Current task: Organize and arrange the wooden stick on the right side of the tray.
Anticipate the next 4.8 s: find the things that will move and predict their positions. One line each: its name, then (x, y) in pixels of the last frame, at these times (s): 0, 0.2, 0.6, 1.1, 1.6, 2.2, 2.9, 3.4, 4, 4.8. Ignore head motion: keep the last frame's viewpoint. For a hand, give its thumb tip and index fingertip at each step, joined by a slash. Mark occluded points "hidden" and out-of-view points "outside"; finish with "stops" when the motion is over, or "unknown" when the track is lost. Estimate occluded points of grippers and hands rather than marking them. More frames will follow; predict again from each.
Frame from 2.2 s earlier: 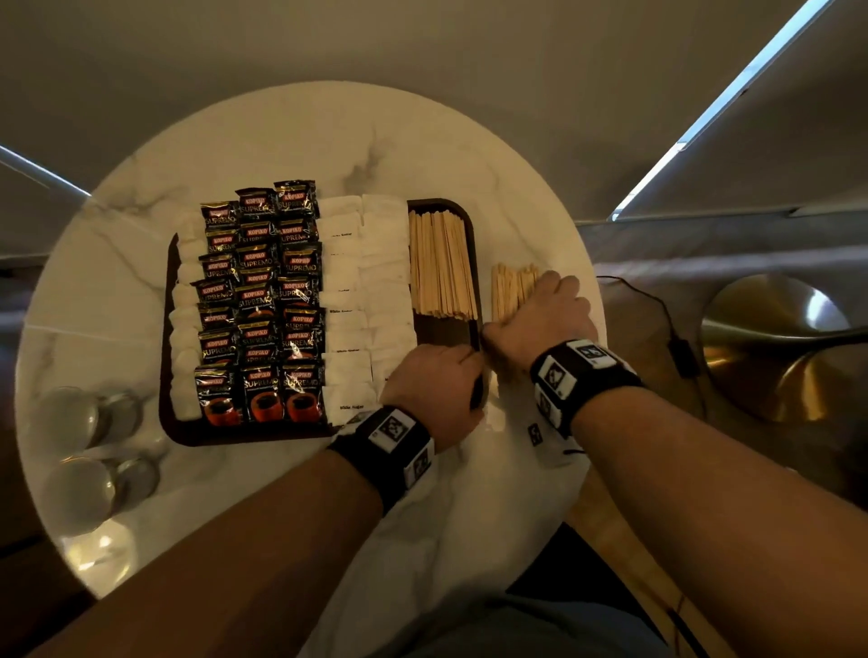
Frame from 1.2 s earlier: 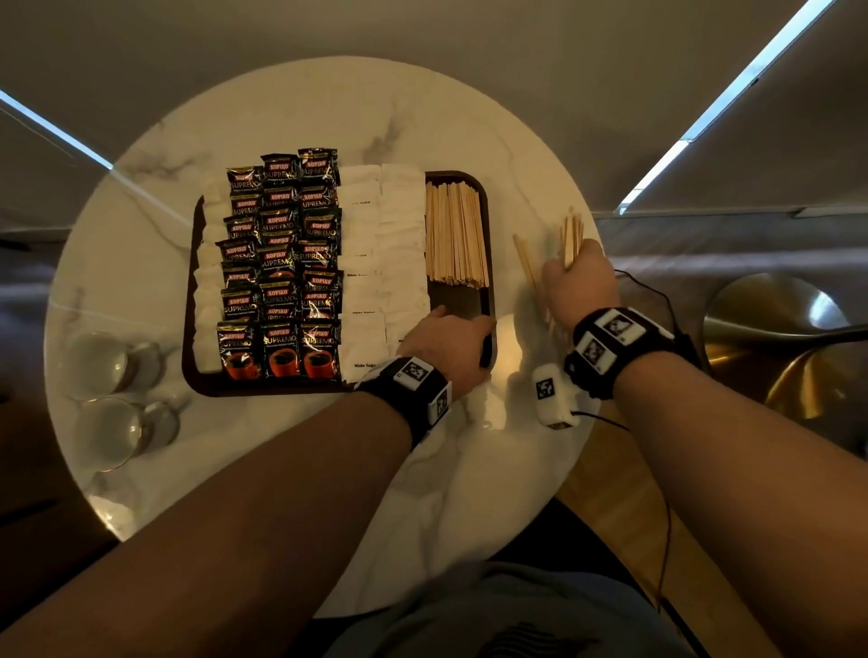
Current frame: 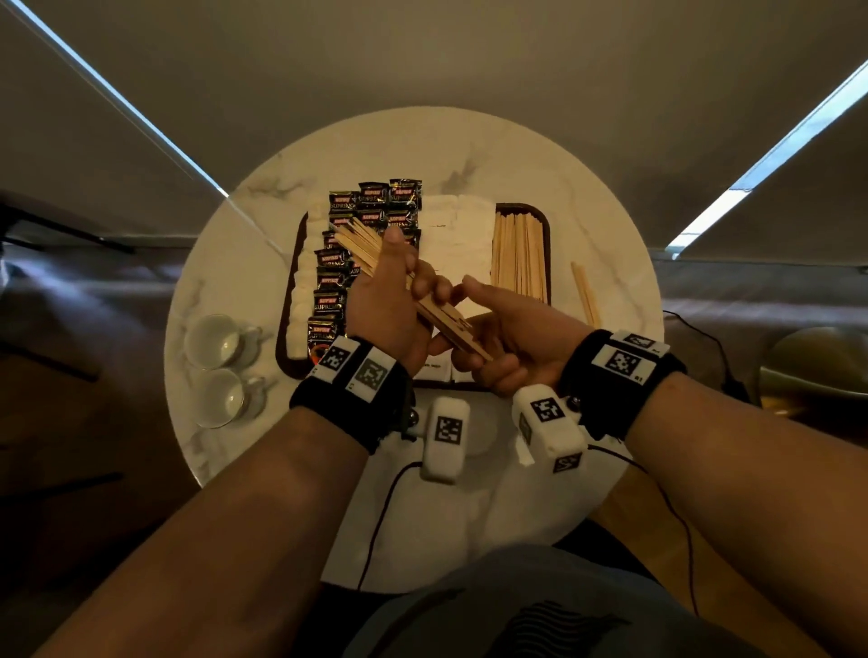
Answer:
bundle of wooden stir sticks: (408, 288) (383, 279) (398, 288) (411, 265) (434, 262) (448, 261) (434, 313) (447, 343) (470, 346) (472, 332)
single wooden stir stick: (586, 296) (586, 296) (586, 296) (586, 296) (586, 296) (586, 296) (577, 284) (569, 291) (573, 305) (588, 319)
left hand: (393, 227)/(417, 269) (351, 206)/(382, 253) (440, 245)/(430, 277) (434, 217)/(444, 252) (477, 235)/(480, 225) (507, 259)/(485, 268) (461, 279)/(453, 303) (474, 314)/(467, 333) (497, 320)/(493, 335) (490, 301)/(501, 325)
right hand: (458, 282)/(431, 354) (460, 300)/(430, 347) (521, 254)/(510, 214) (497, 259)/(464, 274) (472, 276)/(444, 281) (481, 262)/(438, 258) (581, 279)/(601, 295) (587, 304)/(591, 306) (583, 315)/(587, 313) (583, 328)/(610, 316)

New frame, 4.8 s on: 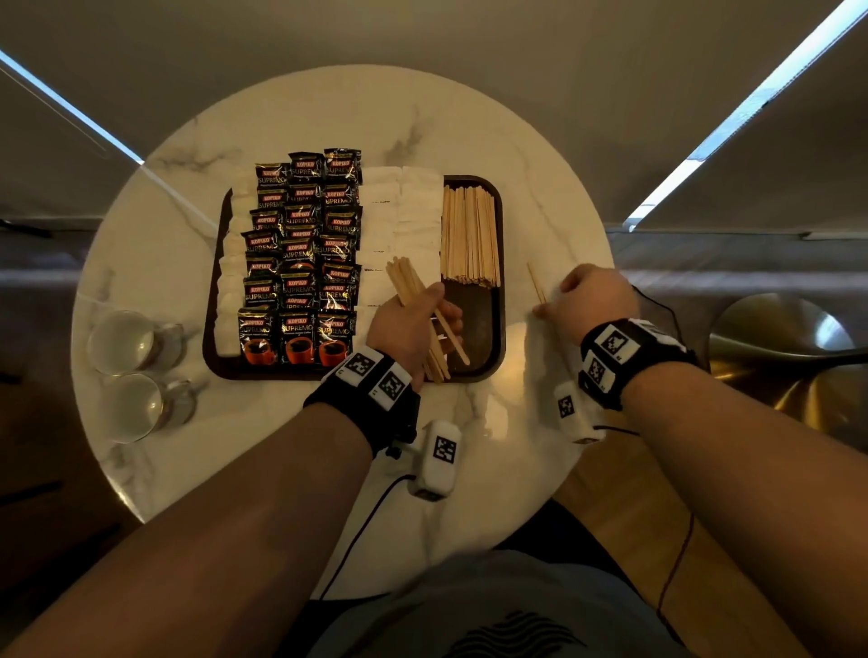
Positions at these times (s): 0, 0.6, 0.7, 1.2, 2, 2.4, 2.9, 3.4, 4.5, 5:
bundle of wooden stir sticks: (419, 319) (414, 332) (421, 329) (432, 310) (397, 317) (370, 258) (392, 238) (408, 242) (467, 240) (466, 239)
single wooden stir stick: (542, 298) (542, 283) (542, 280) (448, 311) (471, 307) hidden hidden hidden hidden hidden
left hand: (437, 284)/(450, 310) (437, 298)/(441, 320) (445, 295)/(445, 315) (451, 266)/(460, 299) (432, 266)/(428, 297) (387, 209)/(400, 259) (436, 231)/(414, 227) (431, 208)/(425, 236) (445, 220)/(445, 222) (443, 247)/(440, 215)
right hand: (538, 308)/(566, 295) (556, 300)/(560, 303) (552, 301)/(557, 302) (461, 300)/(462, 298) (463, 276)/(461, 276) (422, 250)/(416, 274) (421, 246)/(388, 241) (467, 261)/(454, 260) (480, 235)/(489, 212) (486, 232)/(485, 213)

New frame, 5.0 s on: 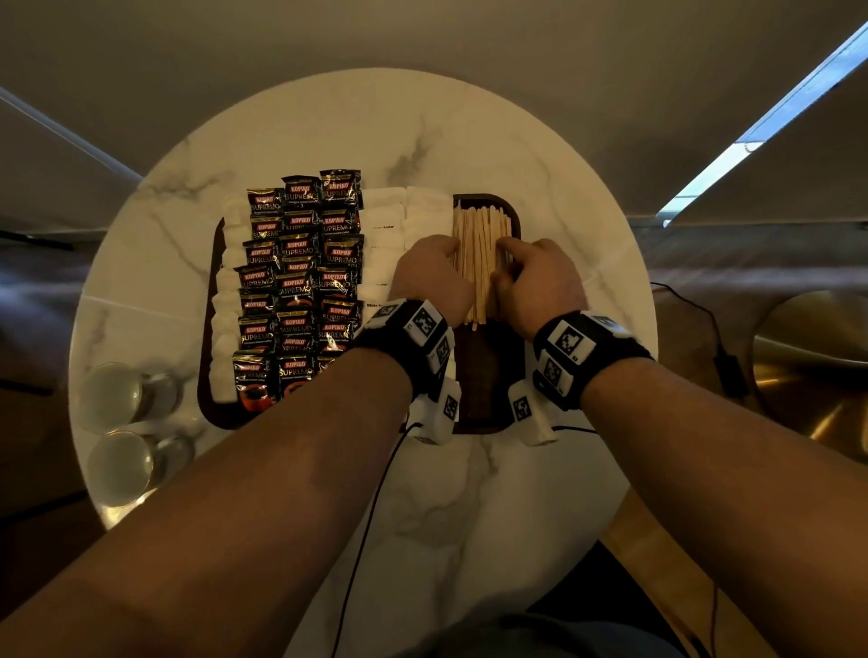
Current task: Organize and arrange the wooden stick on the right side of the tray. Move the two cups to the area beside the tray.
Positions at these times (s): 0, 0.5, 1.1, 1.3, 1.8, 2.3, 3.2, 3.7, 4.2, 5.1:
brown tray of sachets and stirrers: (366, 309) (366, 309) (366, 312) (368, 311) (330, 289) (281, 229) (273, 222) stops
white cup: (123, 467) (123, 467) (123, 467) (123, 467) (123, 467) (123, 467) (123, 467) (128, 464) (97, 476) (106, 469)
left hand: (454, 280)/(451, 242) (427, 298)/(432, 261) (313, 443)/(323, 411) (313, 430)/(319, 406) (272, 419)/(276, 372) (264, 372)/(243, 317) (229, 432)/(246, 404) (137, 538)/(136, 539) (119, 527)/(122, 517) (92, 505)/(106, 516)
right hand: (503, 261)/(502, 237) (502, 279)/(508, 248) (505, 395)/(530, 352) (520, 396)/(532, 359) (469, 368)/(483, 346) (426, 308)/(438, 293) (333, 310)/(338, 288) (183, 449)/(176, 436) (137, 521)/(128, 515) (151, 436)/(164, 447)

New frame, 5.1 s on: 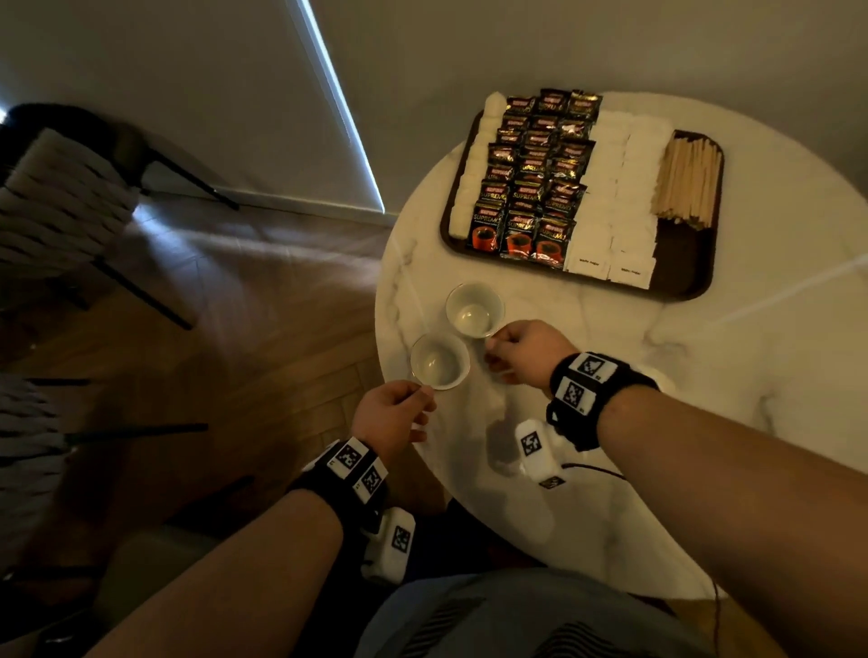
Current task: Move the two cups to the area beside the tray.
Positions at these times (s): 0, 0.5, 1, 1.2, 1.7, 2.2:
white cup: (439, 361) (543, 317) (788, 252) (797, 236) (780, 214) (784, 212)
white cup: (475, 311) (674, 274) outside outside outside outside
left hand: (425, 388)/(432, 401) (533, 329)/(534, 351) (771, 271)/(775, 287) (785, 261)/(787, 275) (783, 242)/(778, 259) (786, 238)/(776, 252)
right hand: (487, 342)/(489, 355) (678, 312)/(665, 320) outside/(864, 316) outside (864, 257)/(844, 271) (867, 247)/(839, 263)

